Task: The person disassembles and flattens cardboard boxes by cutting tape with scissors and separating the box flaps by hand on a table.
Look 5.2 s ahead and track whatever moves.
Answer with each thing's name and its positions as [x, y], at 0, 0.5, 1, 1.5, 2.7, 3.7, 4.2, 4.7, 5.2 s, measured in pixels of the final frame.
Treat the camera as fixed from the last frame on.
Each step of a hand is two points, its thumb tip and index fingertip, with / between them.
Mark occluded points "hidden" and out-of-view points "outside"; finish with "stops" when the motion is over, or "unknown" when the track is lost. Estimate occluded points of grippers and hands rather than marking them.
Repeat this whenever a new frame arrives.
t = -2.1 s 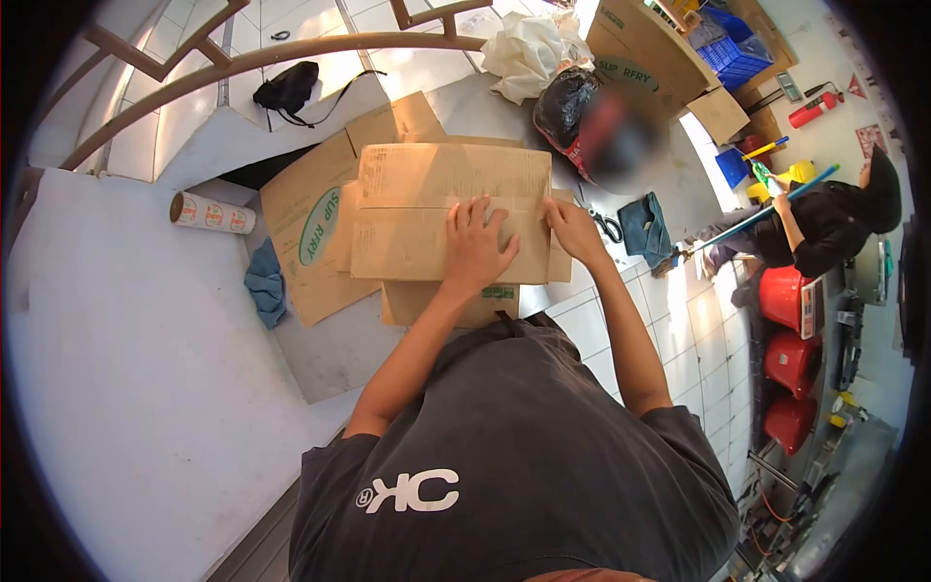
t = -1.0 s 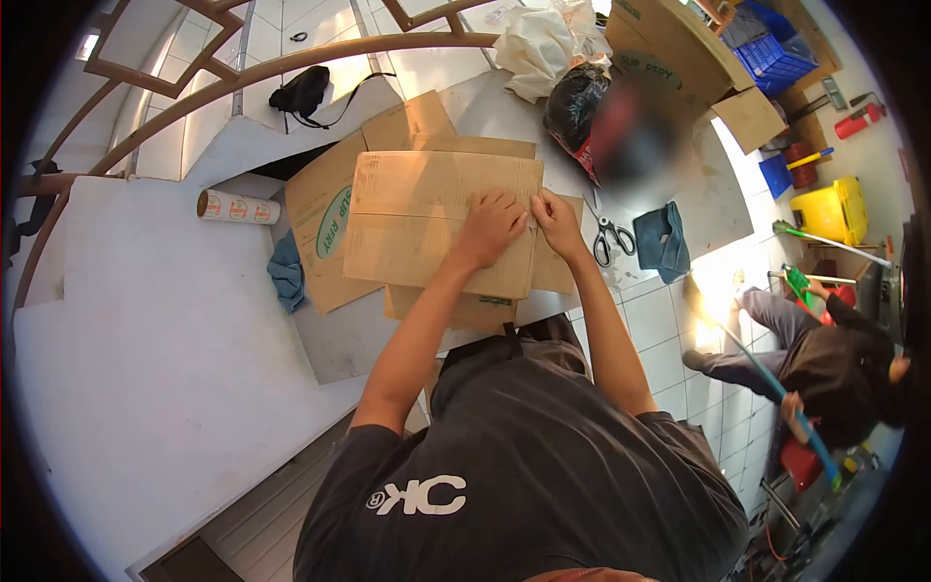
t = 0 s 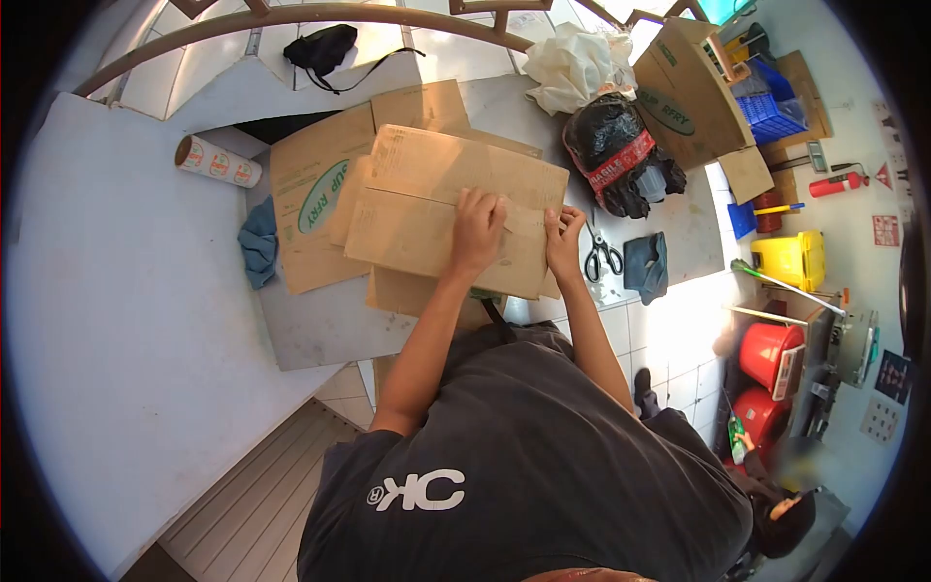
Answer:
brown cardboard box: [455, 211] [455, 211] [455, 211] [455, 211] [467, 212] [444, 218] [476, 213] stops
strip of clear packing tape: [487, 211] [477, 208] [446, 205] [369, 188] [314, 255] [542, 251] hidden hidden hidden
left hand: [504, 202]/[495, 212] [475, 199]/[468, 214] [430, 194]/[422, 200] [311, 172]/[306, 180] [307, 261]/[306, 260] [505, 309]/[514, 281] [477, 299]/[489, 289] [510, 294]/[523, 286] [401, 192]/[384, 167]
right hand: [548, 210]/[562, 209] [522, 193]/[529, 172] [506, 188]/[511, 172] [506, 190]/[511, 178] [556, 231]/[563, 217] [563, 213]/[555, 211] [650, 221]/[643, 227] [590, 215]/[589, 193] [554, 258]/[566, 237]

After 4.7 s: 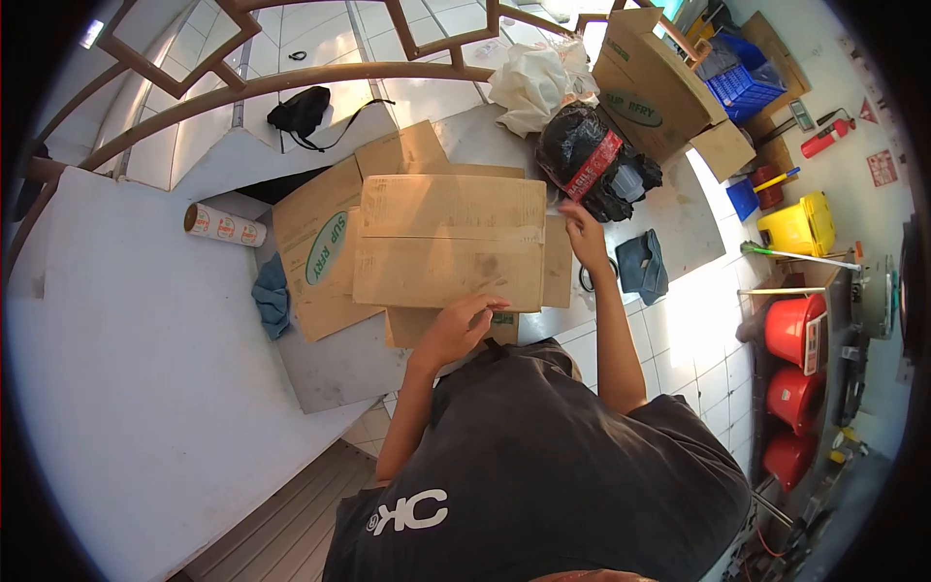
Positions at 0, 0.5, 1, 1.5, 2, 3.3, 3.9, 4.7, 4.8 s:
brown cardboard box: [451, 243] [454, 242] [440, 263] [449, 248] [427, 263] [432, 280] [430, 293] [424, 277] [424, 276]
left hand: [489, 313]/[501, 304] [382, 235]/[364, 215] [370, 270]/[348, 254] [383, 237]/[355, 229] [431, 202]/[413, 187] [443, 287]/[452, 218] [422, 277]/[441, 215] [410, 276]/[433, 210] [406, 268]/[433, 208]
right hand: [567, 226]/[562, 206] [534, 273]/[543, 251] [526, 276]/[537, 265] [516, 237]/[539, 229] [493, 221]/[505, 220] [484, 333]/[477, 326] [492, 368]/[489, 360] [378, 360]/[369, 348] [375, 358]/[368, 345]

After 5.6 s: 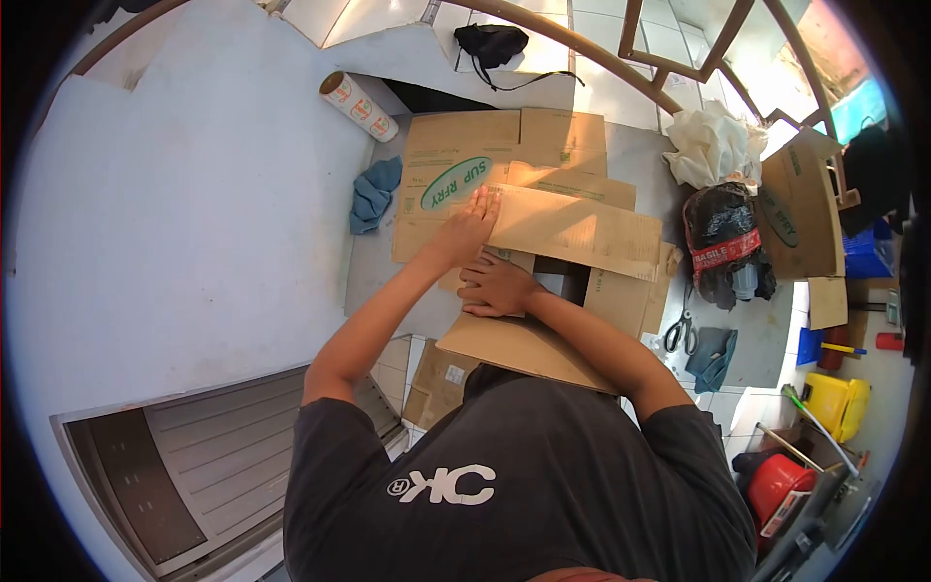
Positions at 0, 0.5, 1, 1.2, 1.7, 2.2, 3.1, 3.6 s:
brown cardboard box: [556, 279] [559, 286] [564, 274] [560, 271] [504, 274] [552, 285] [512, 287] [479, 214]
left hand: [475, 230]/[495, 193] [439, 205]/[440, 203] [534, 300]/[537, 293] [531, 304]/[518, 300] [406, 278]/[412, 301] [486, 200]/[504, 200] [348, 327]/[382, 318] [447, 280]/[435, 253]
right hand: [467, 311]/[467, 296] [474, 310]/[470, 299] [579, 318]/[594, 312] [583, 318]/[600, 317] [633, 337]/[636, 335] [634, 344]/[642, 348] [604, 256]/[634, 226] [505, 192]/[502, 159]

